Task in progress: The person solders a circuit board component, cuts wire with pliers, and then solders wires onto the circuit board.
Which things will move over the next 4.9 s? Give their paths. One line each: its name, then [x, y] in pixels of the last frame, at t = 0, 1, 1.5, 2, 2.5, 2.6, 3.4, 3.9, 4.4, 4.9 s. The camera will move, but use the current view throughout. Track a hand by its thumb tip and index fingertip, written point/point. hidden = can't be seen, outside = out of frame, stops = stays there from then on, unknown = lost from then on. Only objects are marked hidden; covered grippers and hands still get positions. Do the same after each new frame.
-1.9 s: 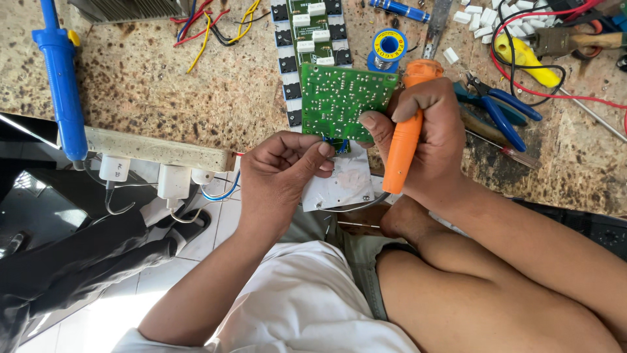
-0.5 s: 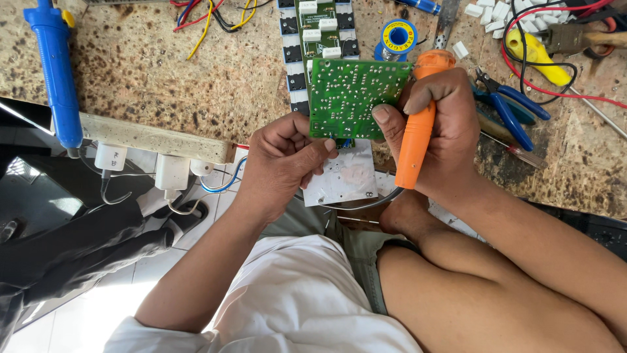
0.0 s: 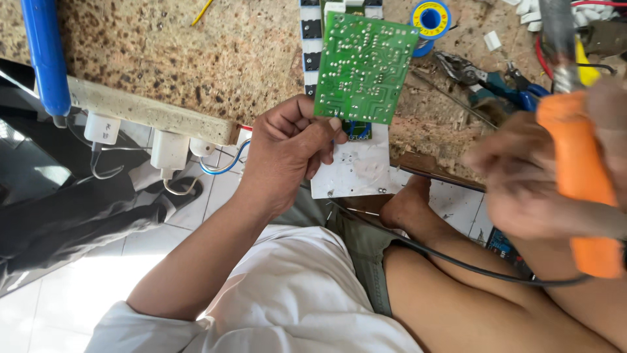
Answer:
green circuit board: [364, 68] [355, 77] [355, 78] [354, 77] [354, 76] [354, 76] [354, 78] [356, 77] [373, 69] [384, 65]
orange soldering iron: [570, 132] [486, 161] [478, 160] [467, 170] [471, 152] [470, 149] [480, 96] [414, 40] [441, 40] [458, 41]
short blue wire: hidden hidden hidden [321, 142] [324, 141] [324, 140] [325, 141] [327, 141] [345, 115] [345, 115]
left hand: [335, 124]/[330, 129] [329, 125]/[319, 134] [331, 124]/[318, 134] [328, 123]/[318, 134] [330, 124]/[320, 133] [330, 124]/[319, 134] [328, 124]/[325, 132] [329, 125]/[328, 131] [318, 120]/[316, 119] [357, 149]/[343, 113]
right hand: [550, 111]/[504, 146] [499, 165]/[483, 144] [489, 172]/[476, 148] [473, 184]/[463, 170] [490, 168]/[477, 139] [492, 166]/[477, 136] [459, 136]/[468, 99] [359, 130]/[398, 65] [366, 122]/[421, 67] [377, 114]/[435, 71]

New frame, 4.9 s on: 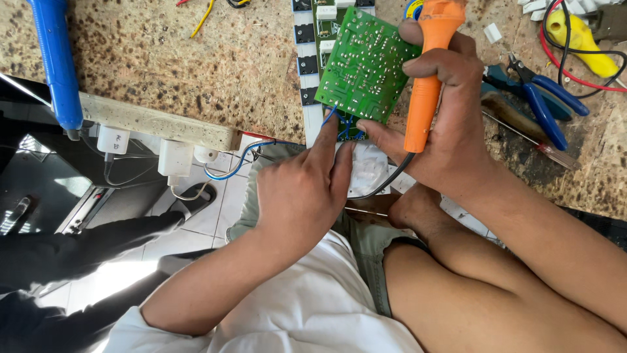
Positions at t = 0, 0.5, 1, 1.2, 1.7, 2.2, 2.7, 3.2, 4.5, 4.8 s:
green circuit board: [365, 66] [370, 63] [371, 62] [369, 62] [366, 64] [366, 62] [361, 68] [358, 70] [357, 82] [351, 78]
orange soldering iron: [437, 37] [444, 38] [444, 35] [443, 33] [439, 34] [438, 34] [428, 42] [422, 50] [418, 61] [429, 60]
short blue wire: [342, 135] [348, 134] [333, 140] [335, 138] [334, 142] [332, 145] [330, 144] [331, 143] [328, 148] [326, 146]
left hand: [349, 150]/[334, 115] [351, 148]/[345, 150] [320, 139]/[325, 136] [320, 137]/[323, 128] [338, 150]/[343, 145] [324, 142]/[314, 127] [325, 134]/[318, 118] [326, 136]/[326, 124] [328, 137]/[324, 128] [326, 132]/[314, 128]
right hand: [364, 115]/[415, 69] [369, 115]/[421, 71] [369, 114]/[421, 68] [367, 116]/[420, 70] [365, 116]/[418, 69] [365, 116]/[419, 70] [366, 119]/[405, 78] [363, 121]/[398, 88] [367, 132]/[396, 97] [380, 153]/[405, 97]

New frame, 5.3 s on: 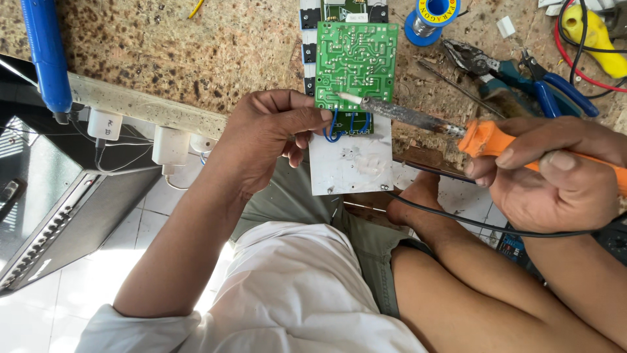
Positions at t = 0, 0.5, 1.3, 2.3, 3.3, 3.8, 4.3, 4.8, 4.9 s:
green circuit board: [356, 67] [356, 67] [357, 67] [359, 66] [359, 66] [363, 66] [372, 58] [380, 57] [383, 54]
orange soldering iron: [495, 143] [488, 148] [486, 151] [488, 140] [467, 47] [442, 21] [460, 14] [470, 20] [477, 21]
short blue wire: [328, 137] [330, 138] [330, 138] [330, 138] [331, 138] [332, 137] [336, 109] stops
short blue wire: [352, 123] [352, 123] [352, 123] [352, 123] [352, 123] [352, 123] [352, 123] [362, 118] [364, 117]
left hand: [330, 116]/[322, 119] [330, 115]/[323, 121] [331, 114]/[322, 122] [332, 115]/[321, 120] [331, 112]/[319, 119] [333, 112]/[321, 119] [325, 108]/[315, 109] [358, 139]/[353, 115] [362, 135]/[360, 126]
right hand: [547, 157]/[500, 162] [539, 159]/[497, 168] [538, 170]/[498, 174] [537, 154]/[506, 160] [419, 116]/[452, 77] [389, 109]/[428, 46] [391, 111]/[445, 47] [396, 113]/[455, 54] [400, 110]/[460, 52]

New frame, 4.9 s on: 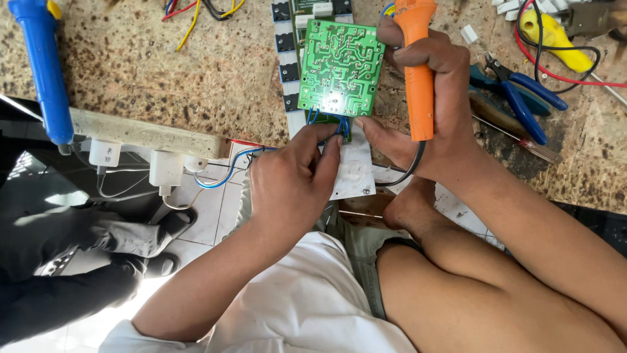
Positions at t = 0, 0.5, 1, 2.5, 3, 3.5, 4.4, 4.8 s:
green circuit board: [340, 68] [342, 65] [345, 66] [304, 68] [301, 69] [305, 68] [335, 77] [336, 75]
orange soldering iron: [416, 32] [417, 32] [423, 36] [385, 72] [359, 89] [357, 87] [440, 39] [438, 37]
short blue wire: [339, 126] [327, 143] [332, 116] [313, 144] [312, 146] [321, 119] [325, 124] [327, 123]
left hand: [336, 142]/[334, 134] [329, 144]/[329, 143] [335, 129]/[335, 120] [313, 120]/[297, 97] [315, 121]/[297, 103] [326, 124]/[293, 96] [335, 129]/[326, 95] [337, 129]/[328, 98]
right hand: [363, 116]/[405, 61] [364, 114]/[403, 59] [367, 120]/[406, 67] [339, 133]/[370, 108] [322, 146]/[345, 131] [321, 141]/[340, 131] [353, 110]/[419, 78] [355, 105]/[418, 72]

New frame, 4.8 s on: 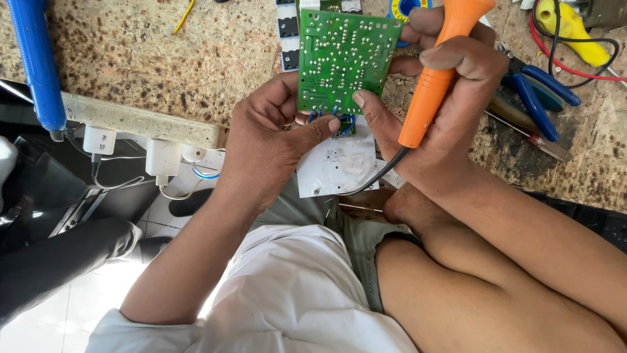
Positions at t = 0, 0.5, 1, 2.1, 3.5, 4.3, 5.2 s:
green circuit board: [346, 62] [327, 49] [330, 51] [326, 55] [332, 56] [332, 59] [334, 53]
orange soldering iron: [460, 22] [507, 109] [474, 132] [496, 147] [491, 135] [492, 132] [495, 125]
short blue wire: [334, 114] [320, 134] [322, 134] [326, 133] [327, 110] [327, 110] [331, 133]
left hand: [344, 121]/[335, 87] [335, 107]/[324, 70] [335, 109]/[327, 76] [322, 106]/[313, 72] [328, 113]/[302, 69] [326, 109]/[322, 87] [325, 104]/[323, 85]
right hand: [366, 95]/[436, 60] [516, 152]/[501, 128] [482, 169]/[469, 165] [544, 175]/[516, 171] [538, 150]/[514, 152] [545, 146]/[516, 144] [552, 130]/[520, 133]

